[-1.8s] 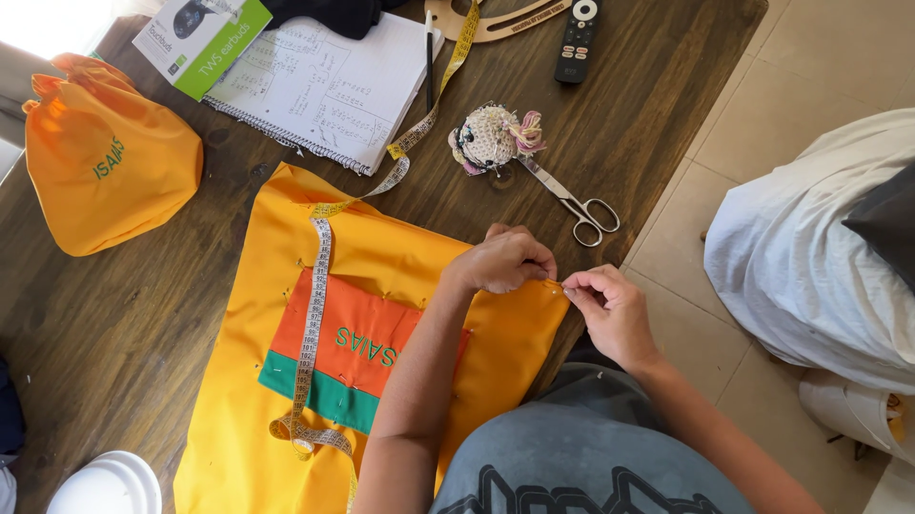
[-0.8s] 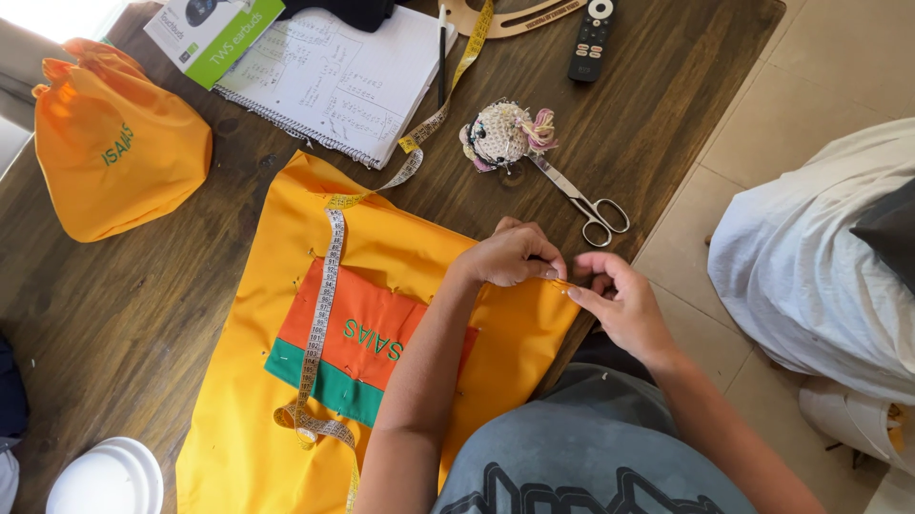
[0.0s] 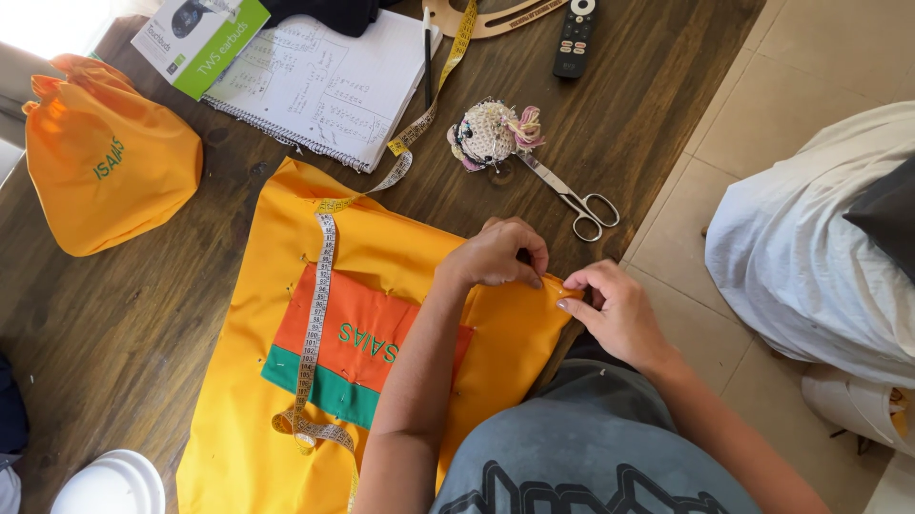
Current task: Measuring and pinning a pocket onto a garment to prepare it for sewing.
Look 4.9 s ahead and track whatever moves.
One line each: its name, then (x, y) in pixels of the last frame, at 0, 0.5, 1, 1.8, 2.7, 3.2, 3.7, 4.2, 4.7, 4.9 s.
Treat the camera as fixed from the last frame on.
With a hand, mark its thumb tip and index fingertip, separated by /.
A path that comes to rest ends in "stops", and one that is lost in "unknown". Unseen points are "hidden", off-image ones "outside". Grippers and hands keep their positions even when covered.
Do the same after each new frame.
yellow smock with orange and green pocket: (326, 383) (324, 388) (343, 412) (357, 397) (355, 402) (355, 402) (365, 406) (355, 402) (368, 360) (355, 331)
yellow and white measuring tape: (327, 231) (327, 231) (327, 231) (327, 231) (349, 237) (354, 58) (419, 48) stops
left hand: (541, 288)/(540, 274) (546, 284)/(543, 267) (580, 364)/(534, 301) outside outside (368, 513)/outside (306, 347)/(296, 305) (281, 451)/(200, 495) (328, 426)/(256, 436) (290, 382)/(220, 371)
right hand: (563, 303)/(567, 286) (573, 289)/(578, 289) (565, 292)/(568, 277) (550, 348)/(506, 272) (339, 443)/(257, 455) outside (421, 231)/(418, 220) (386, 247)/(397, 221) (451, 219)/(473, 213) (452, 231)/(470, 223)

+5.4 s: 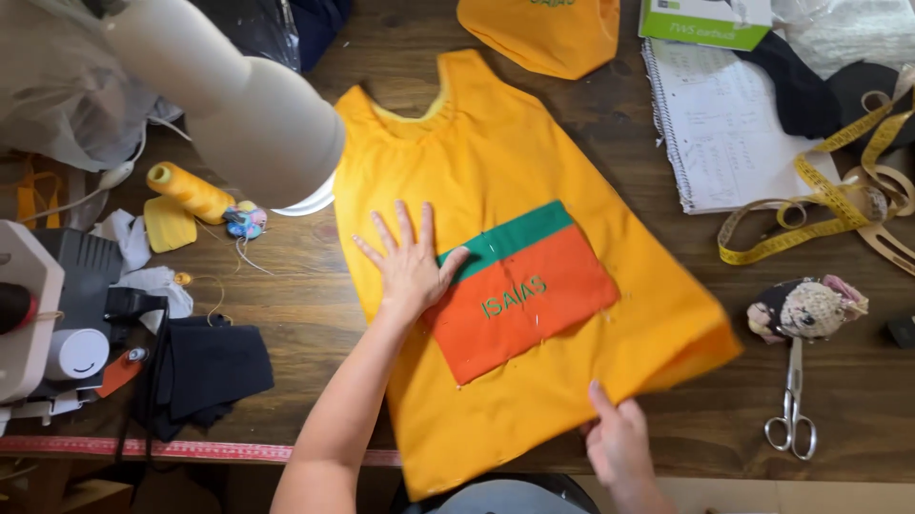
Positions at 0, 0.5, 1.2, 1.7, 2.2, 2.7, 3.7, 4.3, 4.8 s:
yellow smock with orange and green pocket: (500, 257) (510, 250) (508, 242) (521, 248) (513, 248) (513, 248) (513, 248) (512, 261) (513, 260)
left hand: (469, 249)/(427, 203) (491, 256)/(498, 198) (499, 124)/(469, 81) (573, 123)/(559, 81) (584, 123)/(568, 92) (509, 384)/(513, 313) (526, 371)/(523, 300) (492, 417)/(506, 406) (491, 407)/(506, 400)
right hand: (594, 385)/(598, 387) (634, 381)/(587, 367) (539, 89)/(574, 64) (574, 68)/(587, 62) (644, 69)/(648, 75) (618, 383)/(635, 339) (642, 398)/(631, 356) (666, 424)/(646, 421) (604, 427)/(592, 433)

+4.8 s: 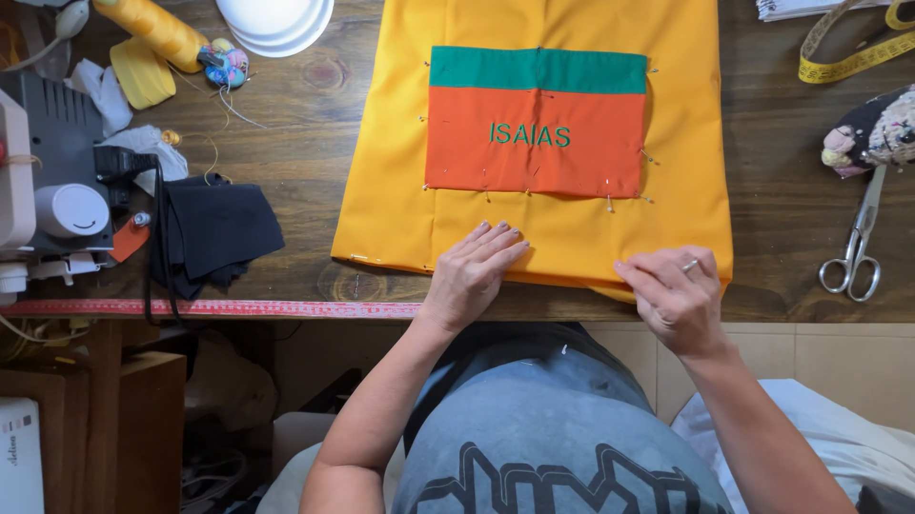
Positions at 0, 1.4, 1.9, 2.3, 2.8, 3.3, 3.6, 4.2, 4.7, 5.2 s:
left hand: (511, 255)/(527, 244) (669, 265)/(672, 262) (679, 263)/(670, 262) (679, 285)/(686, 285) (659, 280)/(667, 274) (659, 259)/(668, 259) (675, 291)/(682, 288) (566, 327)/(570, 284) (492, 276)/(504, 278) (602, 284)/(611, 284)
right hand: (635, 267)/(621, 273) (696, 290)/(713, 283) (715, 269)/(720, 270) (711, 278)/(721, 280) (723, 271)/(733, 272) (715, 295)/(700, 274) (706, 259)/(712, 261) (687, 260)/(665, 258) (667, 277)/(661, 272) (666, 286)/(667, 279)

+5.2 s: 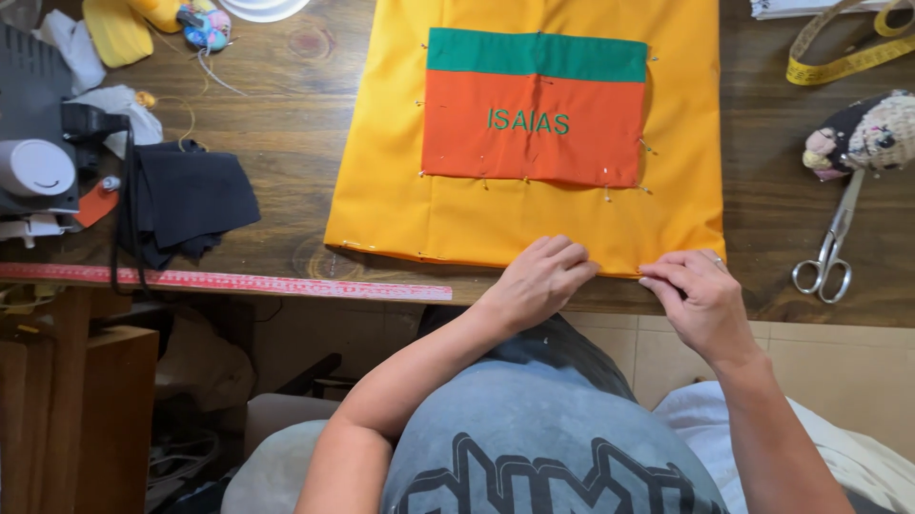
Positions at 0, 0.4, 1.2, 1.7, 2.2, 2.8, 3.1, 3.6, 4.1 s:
left hand: (580, 273)/(589, 273) (628, 275)/(625, 258) (635, 274)/(626, 275) (632, 272)/(623, 274) (631, 301)/(658, 249) (472, 258)/(478, 260) (512, 280)/(552, 254) (606, 288)/(621, 257) (639, 272)/(639, 260)
right hand: (643, 278)/(644, 271) (678, 276)/(682, 275) (691, 267)/(690, 264) (674, 258)/(663, 259) (678, 272)/(662, 275) (650, 273)/(642, 276) (650, 280)/(627, 272) (653, 275)/(651, 262) (681, 271)/(679, 268)

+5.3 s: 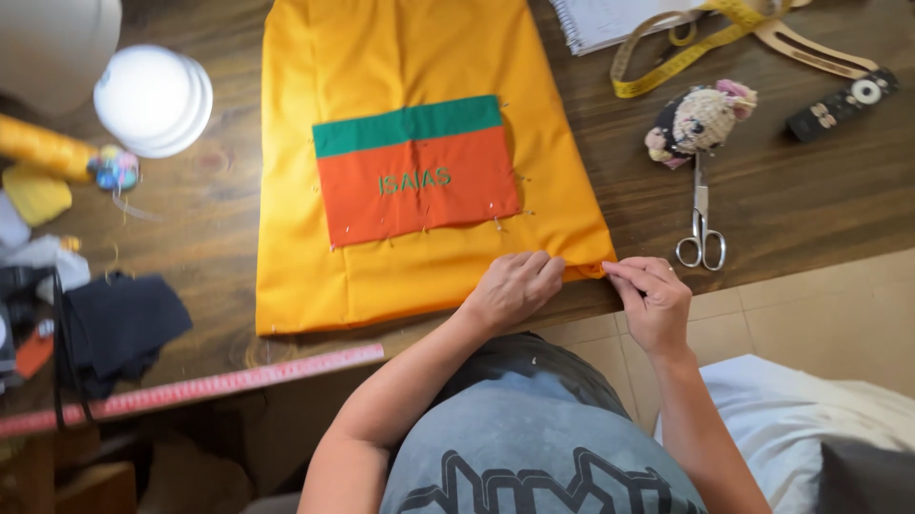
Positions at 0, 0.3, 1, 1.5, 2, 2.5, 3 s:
left hand: (559, 273)/(552, 272) (559, 274)/(553, 271) (552, 275)/(546, 274) (539, 272)/(537, 265) (526, 264)/(524, 260) (506, 252)/(512, 246) (507, 253)/(513, 248)
right hand: (611, 271)/(606, 269) (585, 269)/(588, 273) (597, 280)/(597, 258) (579, 255)/(595, 256) (585, 264)/(586, 271) (583, 274)/(587, 275) (555, 276)/(569, 255)

